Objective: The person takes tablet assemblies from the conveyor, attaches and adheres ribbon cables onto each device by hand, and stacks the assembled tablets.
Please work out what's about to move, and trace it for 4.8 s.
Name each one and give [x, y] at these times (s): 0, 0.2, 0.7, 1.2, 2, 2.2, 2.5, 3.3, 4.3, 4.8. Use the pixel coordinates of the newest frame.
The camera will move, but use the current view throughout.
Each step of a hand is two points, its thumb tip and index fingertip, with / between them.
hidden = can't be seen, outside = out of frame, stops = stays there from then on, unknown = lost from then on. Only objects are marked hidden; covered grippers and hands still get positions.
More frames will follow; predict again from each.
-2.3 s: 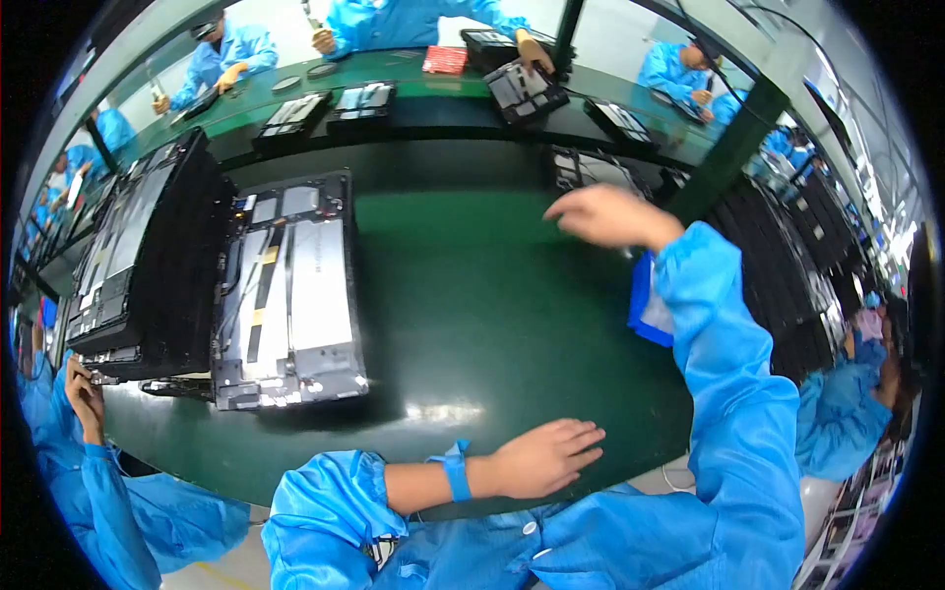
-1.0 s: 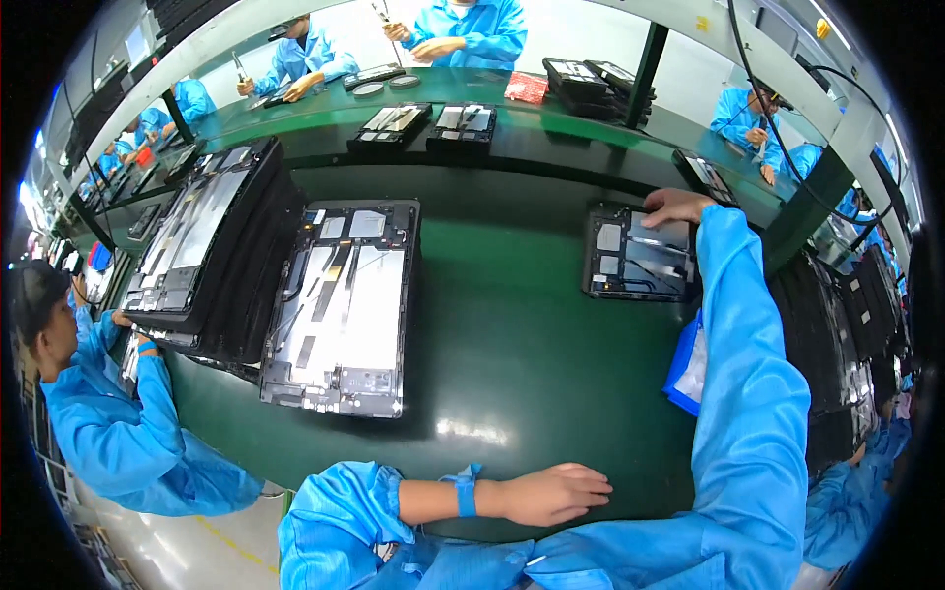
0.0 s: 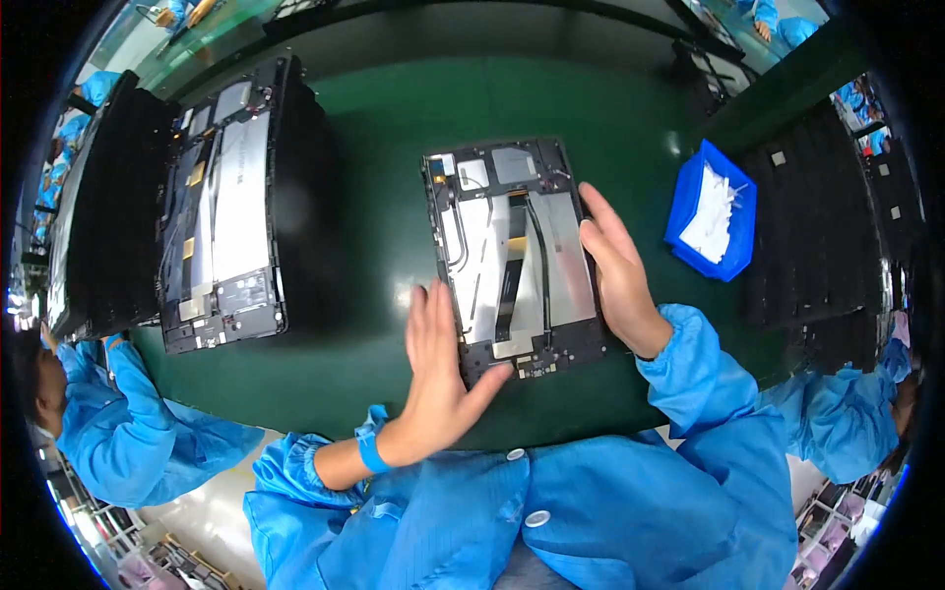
left hand: [504, 370]/[444, 288] [501, 316]/[496, 280] [486, 364]/[496, 365] [504, 295]/[497, 286] [495, 283]/[486, 259] [486, 267]/[477, 236] [512, 303]/[508, 288] [532, 380]/[549, 377] [525, 286]/[513, 283] [525, 286]/[510, 283]
right hand: [587, 223]/[579, 195] [578, 273]/[574, 232] [518, 354]/[518, 336] [711, 217]/[719, 210] [522, 385]/[507, 339] [533, 320]/[521, 272] [540, 337]/[547, 308] [613, 268]/[617, 268] [553, 356]/[550, 344] [554, 359]/[548, 344]

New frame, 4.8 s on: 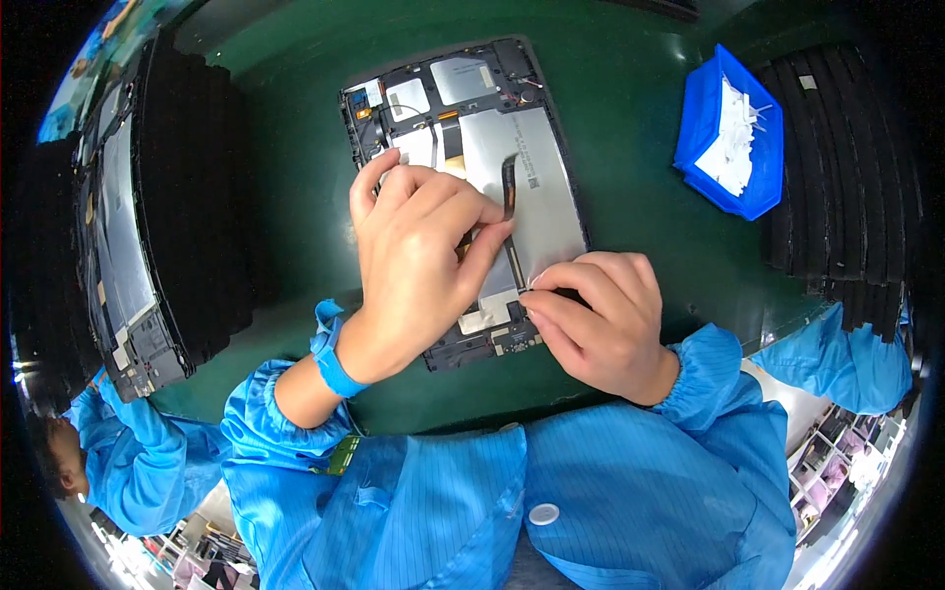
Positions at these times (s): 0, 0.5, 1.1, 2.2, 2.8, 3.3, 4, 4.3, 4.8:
black tablet assembly with silver panel: [470, 199] [470, 199] [483, 190] [103, 240] stops
black tablet assembly with silver panel: hidden hidden outside outside outside outside [475, 137] [515, 219] [502, 223]
left hand: [500, 228]/[480, 227] [499, 226]/[482, 222] [423, 212]/[386, 159] [423, 198]/[423, 151] [444, 212]/[454, 178] [438, 206]/[447, 174] [411, 236]/[369, 175] [474, 312]/[416, 241] [489, 319]/[501, 330]
right hand: [546, 316]/[537, 302] [529, 351]/[528, 316] [572, 199]/[590, 125] outside outside outside [595, 130]/[567, 92] [606, 243]/[607, 178] [591, 280]/[577, 237]

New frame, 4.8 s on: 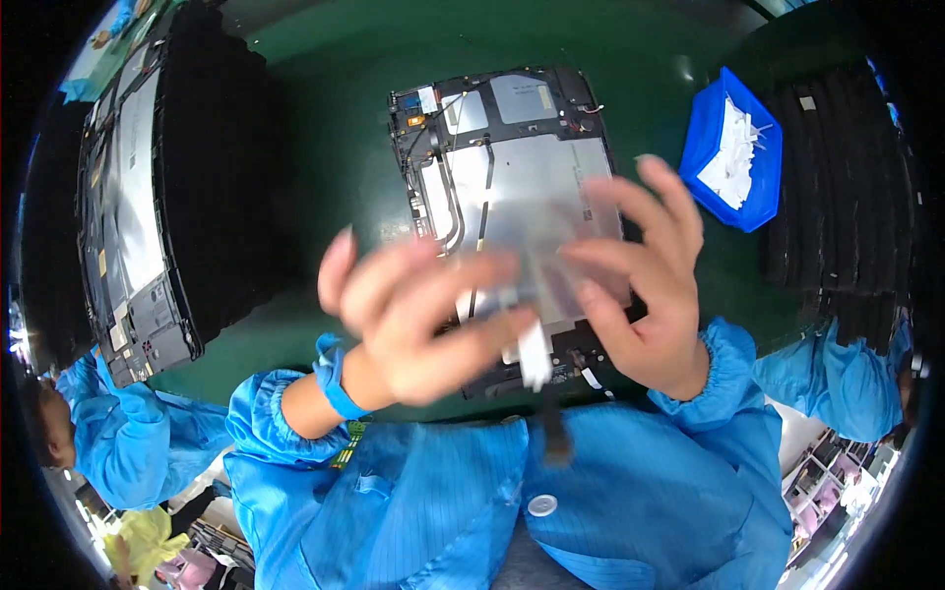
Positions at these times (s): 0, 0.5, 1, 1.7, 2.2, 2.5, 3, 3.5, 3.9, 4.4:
left hand: [496, 311]/[508, 320] [495, 395]/[510, 396] [505, 255]/[477, 253] [493, 238]/[499, 201] [499, 252]/[517, 227] [550, 374]/[579, 371] [541, 365]/[569, 362] [564, 284]/[556, 278] [548, 259]/[533, 255] [549, 255]/[534, 250]
right hand: [595, 278]/[584, 235] [538, 302]/[550, 293] [719, 156]/[729, 132] [550, 342]/[528, 303] [588, 370]/[559, 366] [572, 347]/[560, 333] [585, 338]/[578, 326] [761, 172]/[765, 157] [581, 351]/[581, 339] [578, 345]/[578, 332]

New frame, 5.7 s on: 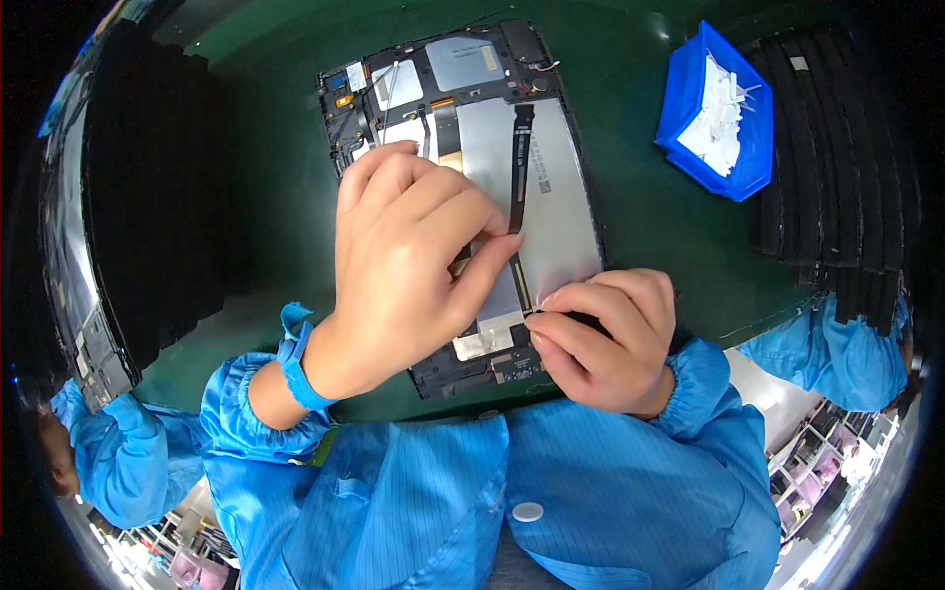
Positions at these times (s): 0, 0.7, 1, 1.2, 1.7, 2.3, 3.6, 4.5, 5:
black tablet assembly with silver panel: [467, 204] [467, 204] [467, 204] [467, 204] [468, 200] [89, 231] [46, 247] stops
black tablet assembly with silver panel: hidden hidden hidden hidden hidden [527, 250] [471, 209] [459, 212] [453, 213]
small white backing strip: hidden hidden hidden hidden hidden hidden [597, 217] [599, 211] [606, 242]
left hand: [502, 241]/[483, 238] [493, 243]/[488, 238] [504, 245]/[491, 222] [482, 224]/[484, 136] [374, 246]/[339, 159] [416, 186]/[405, 126] [380, 188]/[360, 139] unknown
right hand: [542, 335]/[544, 322] [541, 339]/[544, 328] [519, 400]/[538, 339] [505, 367]/[538, 292] [573, 217]/[592, 126] unknown

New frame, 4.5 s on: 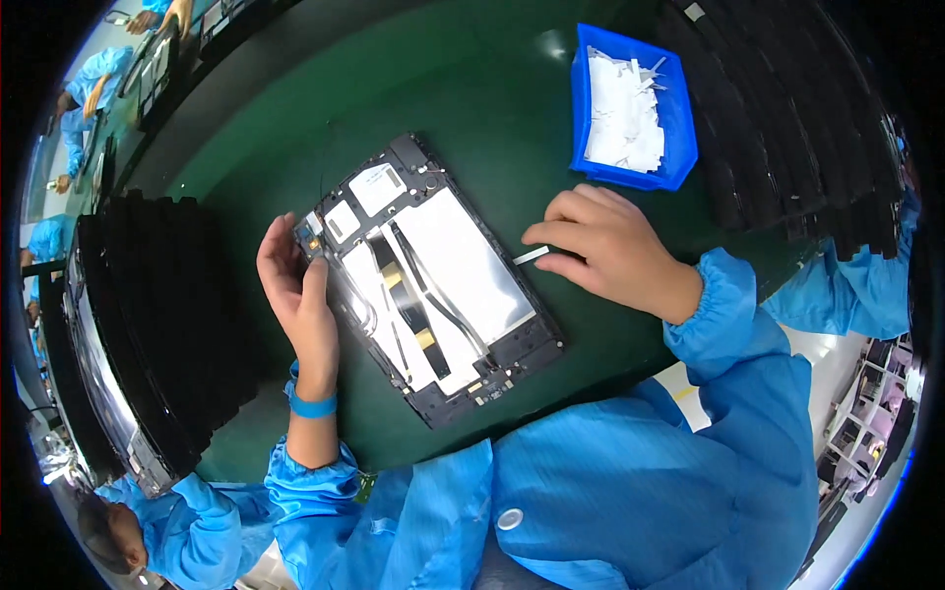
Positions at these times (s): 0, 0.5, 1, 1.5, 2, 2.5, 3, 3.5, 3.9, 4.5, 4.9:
small white backing strip: [532, 255] [555, 277] [597, 401] hidden hidden hidden hidden hidden hidden hidden hidden
right hand: [551, 257]/[545, 247] [584, 335]/[567, 276] [607, 405]/[600, 400] [646, 363]/[639, 364] [604, 180]/[582, 152] [466, 357]/[459, 346] [645, 101]/[661, 64] [520, 408]/[479, 377] [485, 379]/[456, 326] [505, 362]/[507, 346] [505, 354]/[497, 343]

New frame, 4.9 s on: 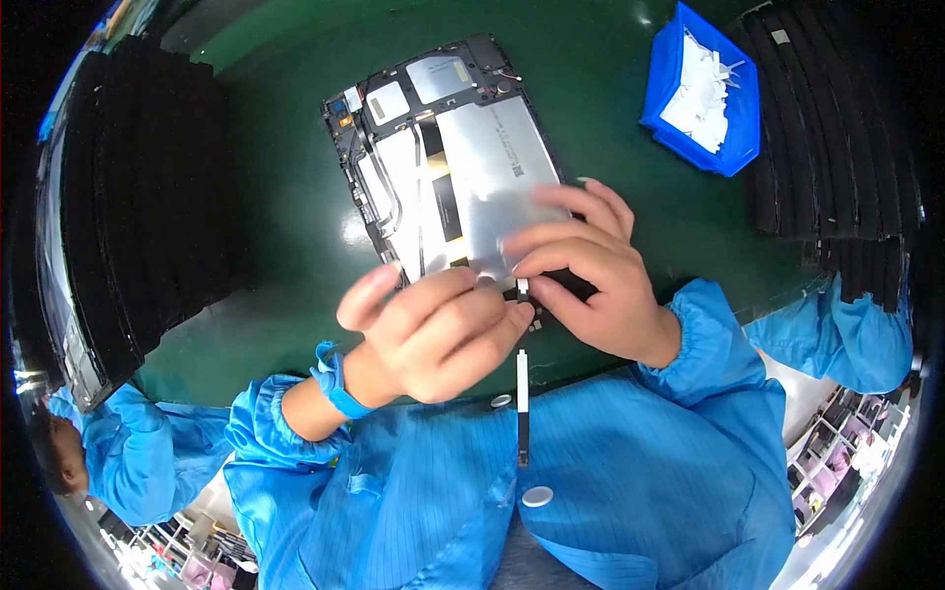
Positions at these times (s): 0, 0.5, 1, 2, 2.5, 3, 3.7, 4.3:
left hand: [501, 320]/[521, 314] [502, 332]/[522, 323] [498, 247]/[484, 245] [496, 224]/[470, 221] [494, 226]/[468, 225] [494, 225]/[468, 222] [481, 203]/[476, 184] [327, 190]/[327, 135]
right hand: [533, 290]/[531, 274] [533, 288]/[541, 284] [726, 107]/[729, 96] [542, 300]/[533, 285] [545, 301]/[532, 287] [542, 299]/[535, 286] [528, 292]/[518, 243] [557, 178]/[566, 102]

